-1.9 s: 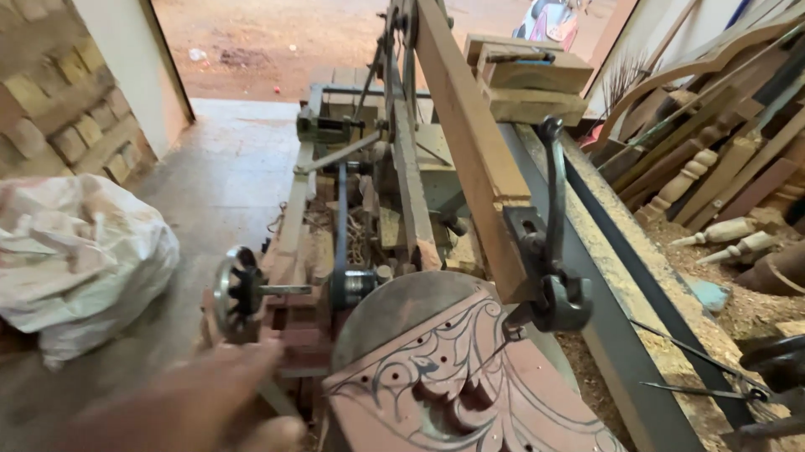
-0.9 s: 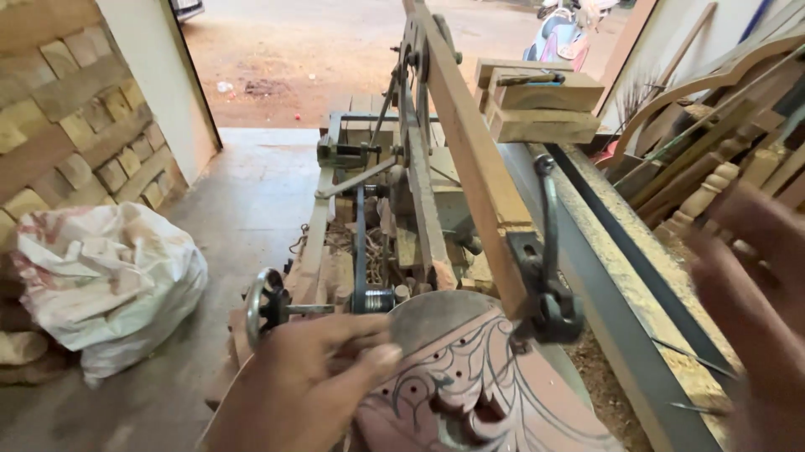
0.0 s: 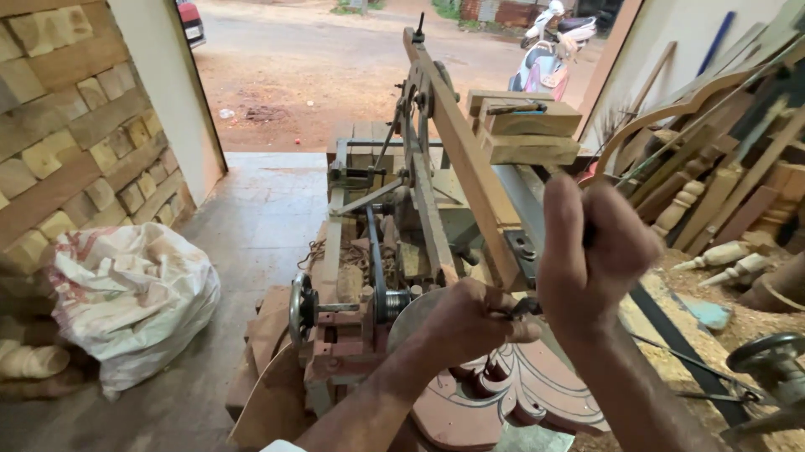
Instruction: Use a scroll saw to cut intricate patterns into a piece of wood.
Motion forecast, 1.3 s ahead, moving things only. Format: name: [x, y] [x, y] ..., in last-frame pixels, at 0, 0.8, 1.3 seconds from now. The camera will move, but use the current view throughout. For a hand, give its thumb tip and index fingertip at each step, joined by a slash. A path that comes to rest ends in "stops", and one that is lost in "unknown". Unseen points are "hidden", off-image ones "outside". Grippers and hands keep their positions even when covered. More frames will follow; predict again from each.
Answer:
black metal tension lever: [589, 236] [497, 374] [497, 374]
wooden upper arm of scroll saw: [465, 153] [424, 155] [429, 156]
left hand: [539, 335]/[507, 335] [452, 345]/[440, 306] [459, 406]/[462, 344]
right hand: [574, 205]/[569, 255] [433, 263]/[474, 211] [451, 236]/[506, 202]

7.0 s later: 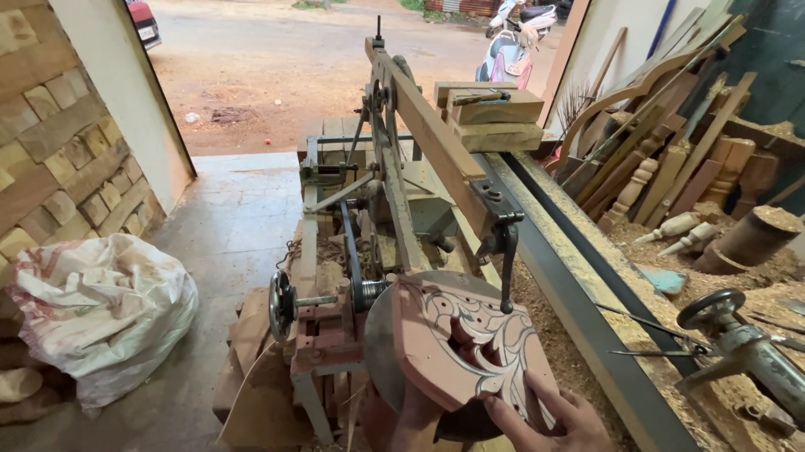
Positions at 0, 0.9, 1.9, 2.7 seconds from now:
left hand: [455, 421]/[480, 398] [425, 352]/[451, 335] [430, 333]/[466, 319] [450, 334]/[455, 317]
right hand: [519, 421]/[490, 401] [512, 424]/[487, 403] [503, 415]/[543, 386] [503, 404]/[540, 380]

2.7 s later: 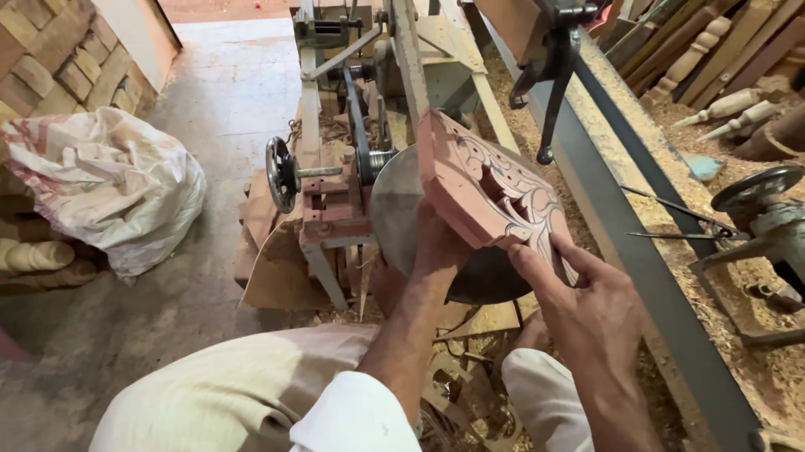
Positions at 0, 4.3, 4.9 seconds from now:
left hand: [462, 196]/[469, 179] [466, 299]/[457, 284] [517, 176]/[501, 165]
right hand: [520, 260]/[561, 240] [513, 288]/[512, 251] [523, 266]/[542, 235]

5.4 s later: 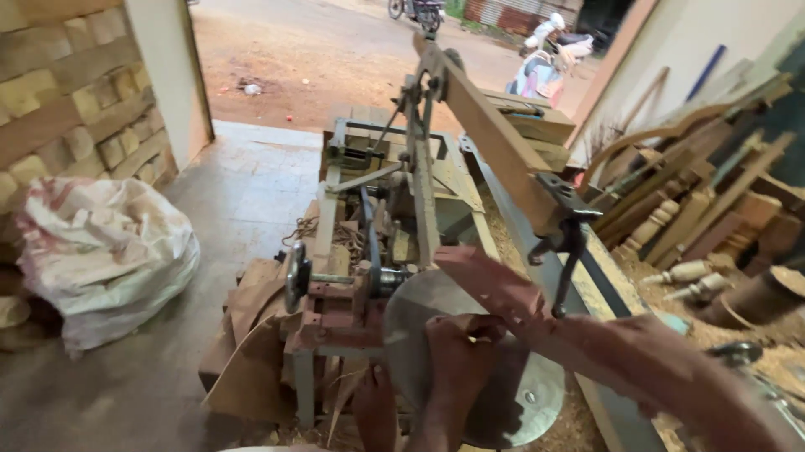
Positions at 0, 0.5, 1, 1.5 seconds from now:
patterned reddish wooden panel: [541, 320] [542, 301] stops
left hand: [493, 326]/[499, 319] [490, 317]/[484, 310] [487, 328]/[484, 320] [479, 327]/[477, 317]
right hand: [579, 329]/[567, 325] [607, 294]/[590, 292] [590, 273]/[602, 320] [588, 281]/[596, 313]

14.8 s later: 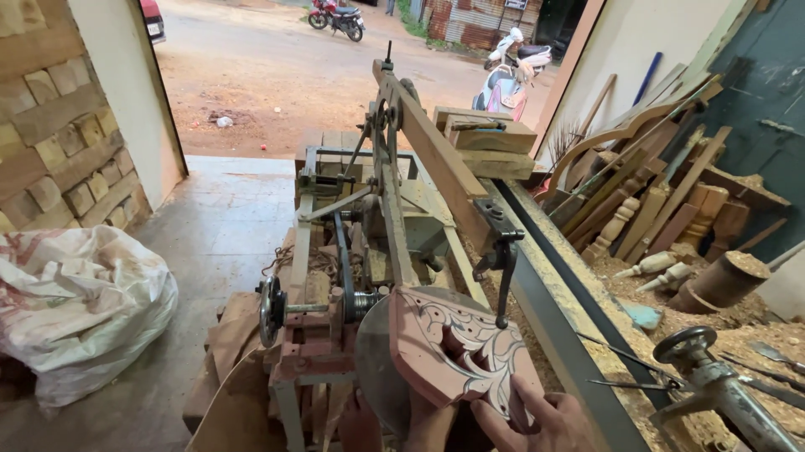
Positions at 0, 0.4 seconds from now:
patterned reddish wooden panel: [459, 352] [450, 380]
right hand: [498, 424]/[474, 403] [466, 439]/[506, 398]

